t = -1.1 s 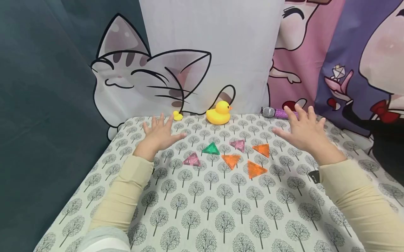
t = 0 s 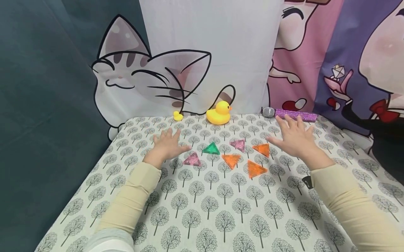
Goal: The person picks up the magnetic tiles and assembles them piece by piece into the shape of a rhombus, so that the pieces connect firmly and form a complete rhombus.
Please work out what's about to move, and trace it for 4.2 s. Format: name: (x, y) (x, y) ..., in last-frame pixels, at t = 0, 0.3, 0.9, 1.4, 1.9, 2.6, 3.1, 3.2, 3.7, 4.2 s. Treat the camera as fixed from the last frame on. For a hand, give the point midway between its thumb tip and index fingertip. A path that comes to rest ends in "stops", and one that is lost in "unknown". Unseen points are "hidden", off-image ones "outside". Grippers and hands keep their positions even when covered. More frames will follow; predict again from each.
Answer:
pink triangular magnetic tile: (193, 160) (193, 160) (193, 160) (196, 160) (197, 159) (198, 160) (199, 159) stops
orange triangular magnetic tile: (231, 160) (231, 160) (231, 160) (231, 160) (231, 160) (231, 160) (231, 160) (231, 160) (226, 163) (225, 166)
left hand: (185, 137) (188, 140) (192, 149) (195, 164) (199, 164) (199, 165) (198, 166) (198, 166) (198, 163) (198, 161)
right hand: (272, 126) (269, 129) (262, 135) (253, 139) (248, 145) (237, 158) (235, 163) (236, 164) (233, 168) (230, 171)

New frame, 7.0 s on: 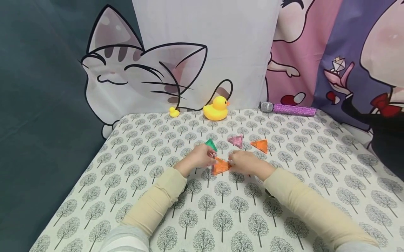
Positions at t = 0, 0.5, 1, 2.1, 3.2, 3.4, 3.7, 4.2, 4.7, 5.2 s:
orange triangular magnetic tile: (250, 171) (250, 171) (249, 167) (246, 165) (241, 161) (239, 162) (235, 164) (230, 165) (223, 167) (222, 166)
right hand: (230, 170) (237, 164) (246, 166) (251, 169) (246, 164) (244, 165) (241, 166) (236, 167) (229, 168) (227, 167)

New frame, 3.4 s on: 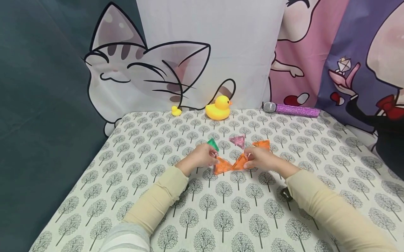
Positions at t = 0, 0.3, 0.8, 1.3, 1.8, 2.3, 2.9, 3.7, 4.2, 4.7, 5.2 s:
orange triangular magnetic tile: (241, 162) (238, 164) (232, 166) (225, 167) (224, 166) (224, 166) (215, 164) (193, 159) (179, 155) stops
left hand: (218, 160) (218, 160) (218, 160) (218, 160) (218, 162) (223, 160) (213, 159) (188, 153) (174, 149) (186, 141) (196, 143)
right hand: (246, 165) (242, 166) (237, 167) (231, 168) (229, 167) (229, 167) (232, 166) (235, 166) (239, 163) (241, 162) (244, 163)

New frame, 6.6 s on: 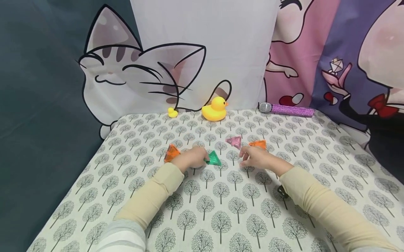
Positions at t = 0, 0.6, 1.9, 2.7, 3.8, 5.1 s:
right hand: (240, 162) (241, 163) (252, 146) (260, 143) stops

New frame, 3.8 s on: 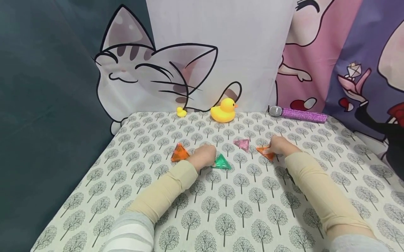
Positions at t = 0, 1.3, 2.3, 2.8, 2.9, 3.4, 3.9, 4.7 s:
orange triangular magnetic tile: (266, 152) (263, 150) (233, 162) (224, 165) stops
right hand: (268, 151) (267, 149) (236, 161) (225, 164) (225, 164) (223, 164) (232, 160) (241, 151)

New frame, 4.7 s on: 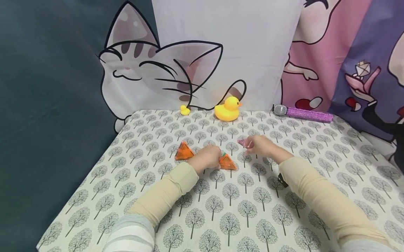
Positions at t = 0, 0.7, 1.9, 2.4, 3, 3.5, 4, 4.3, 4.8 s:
pink triangular magnetic tile: (245, 143) (244, 142) (257, 149) (261, 150) (251, 156) (242, 155) (239, 154) (237, 154) (235, 154)
right hand: (245, 150) (246, 145) (257, 149) (264, 150) (253, 154) (246, 155) (244, 155) (243, 155) (237, 159)

